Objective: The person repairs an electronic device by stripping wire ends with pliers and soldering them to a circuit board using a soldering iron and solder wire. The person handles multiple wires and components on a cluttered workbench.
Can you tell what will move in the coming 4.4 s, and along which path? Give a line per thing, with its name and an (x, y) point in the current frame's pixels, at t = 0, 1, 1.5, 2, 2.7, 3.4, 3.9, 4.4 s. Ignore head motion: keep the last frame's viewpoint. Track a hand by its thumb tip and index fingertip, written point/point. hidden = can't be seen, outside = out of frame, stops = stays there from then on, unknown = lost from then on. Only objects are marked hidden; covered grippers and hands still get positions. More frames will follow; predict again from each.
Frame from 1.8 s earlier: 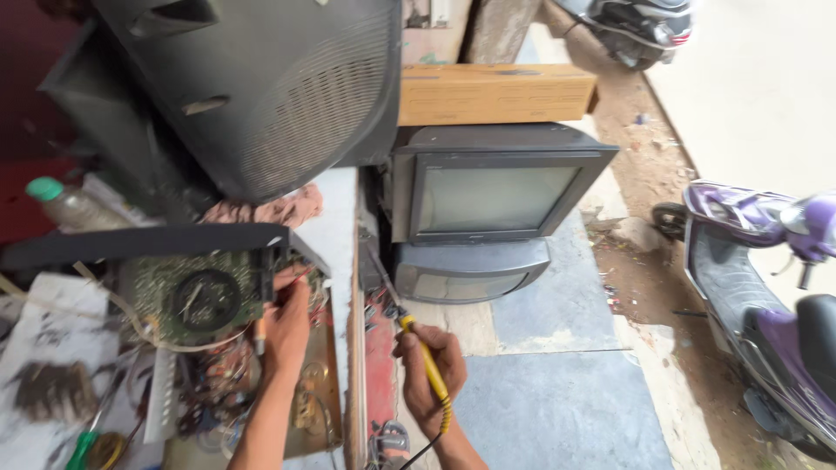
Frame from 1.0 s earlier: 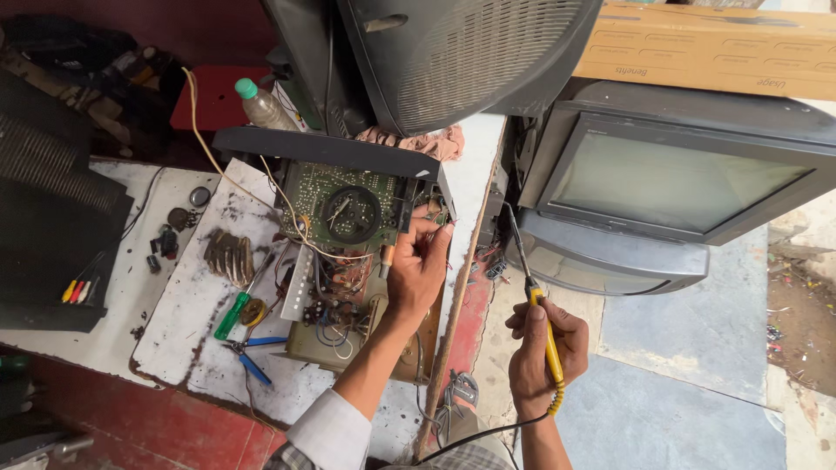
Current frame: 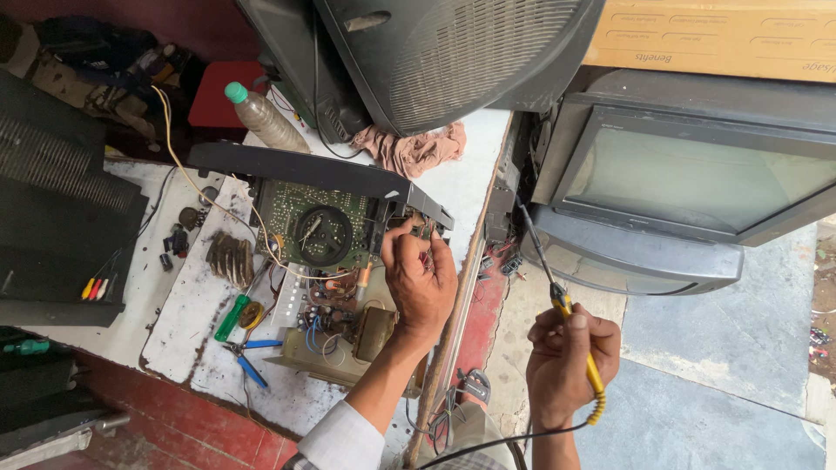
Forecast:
yellow-handled soldering iron: (563, 304) (623, 421) (550, 327) (543, 282) (526, 267) (514, 270) (514, 269) (513, 261)
black device panel with green circuit board: (321, 211) (326, 215) (319, 214) (321, 225) stops
right hand: (581, 318)/(579, 317) (680, 467)/(640, 437) (580, 319)/(576, 344) (567, 271)/(574, 292) (548, 255)/(553, 274) (535, 256)/(542, 277) (532, 254)/(539, 276) (531, 246)/(538, 270)

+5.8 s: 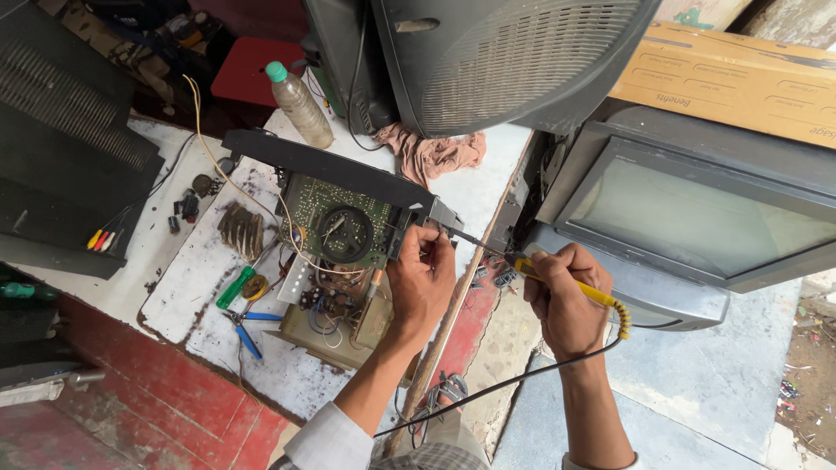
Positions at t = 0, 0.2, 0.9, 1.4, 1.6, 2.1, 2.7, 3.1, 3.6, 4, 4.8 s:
yellow-handled soldering iron: (525, 266) (525, 266) (521, 269) (519, 269) (526, 275) (539, 287) (525, 284) (551, 295) (533, 292) (522, 281) (514, 266)
right hand: (543, 254)/(549, 275) (542, 253)/(548, 275) (539, 257)/(542, 277) (538, 258)/(541, 278) (546, 265)/(552, 286) (560, 278)/(565, 302) (546, 275)/(549, 297) (575, 285)/(578, 307) (554, 282)/(558, 303) (542, 272)/(546, 294) (533, 254)/(535, 278)

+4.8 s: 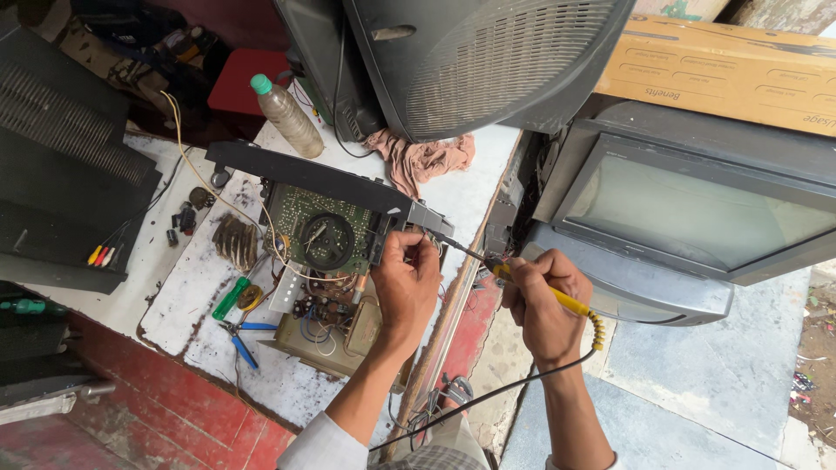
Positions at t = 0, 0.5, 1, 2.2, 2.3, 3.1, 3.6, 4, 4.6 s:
yellow-handled soldering iron: (504, 272) (505, 270) (504, 272) (540, 292) (544, 294) (564, 309) (562, 317) (576, 326) (576, 329)
black device panel with green circuit board: (324, 217) (325, 218) (325, 218) (318, 214) (324, 212) (329, 218) (328, 210) (335, 211) (345, 191)
thin red wires: (411, 252) (412, 253) (411, 251) hidden hidden hidden (412, 251) (415, 248) (423, 236)
left hand: (434, 244)/(427, 245) (435, 243)/(427, 244) (433, 241)/(426, 244) (429, 241)/(419, 241) (431, 238)/(421, 238) (431, 243)/(424, 239) (432, 236)/(425, 235) (433, 239)/(427, 236) (439, 231)/(436, 229)
right hand: (523, 259)/(525, 283) (522, 257)/(527, 279) (522, 260)/(524, 280) (563, 286)/(565, 306) (569, 289)/(568, 308) (585, 309)/(584, 329) (588, 315)/(582, 329) (601, 323)/(593, 336) (602, 329)/(594, 339)

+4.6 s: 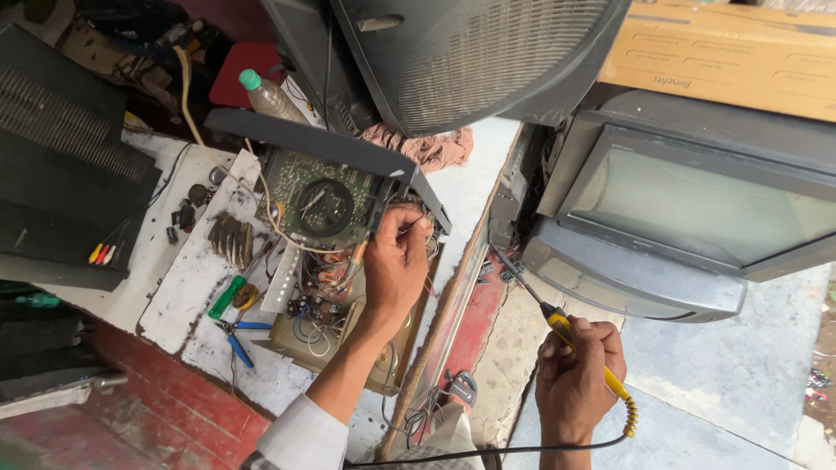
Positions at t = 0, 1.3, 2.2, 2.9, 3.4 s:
yellow-handled soldering iron: (560, 325) (421, 433) (167, 347) (213, 303) (133, 336)
black device panel with green circuit board: (323, 185) (183, 218) (92, 281) stops
thin red wires: (406, 231) (358, 257) (350, 299) stops
left hand: (424, 226)/(421, 224) (379, 264)/(373, 236) (163, 371)/(170, 362) (216, 319)/(206, 301) (141, 335)/(132, 325)
right hand: (586, 325)/(578, 336) (437, 449)/(431, 449) (148, 422)/(139, 389) (259, 451)/(262, 434) outside

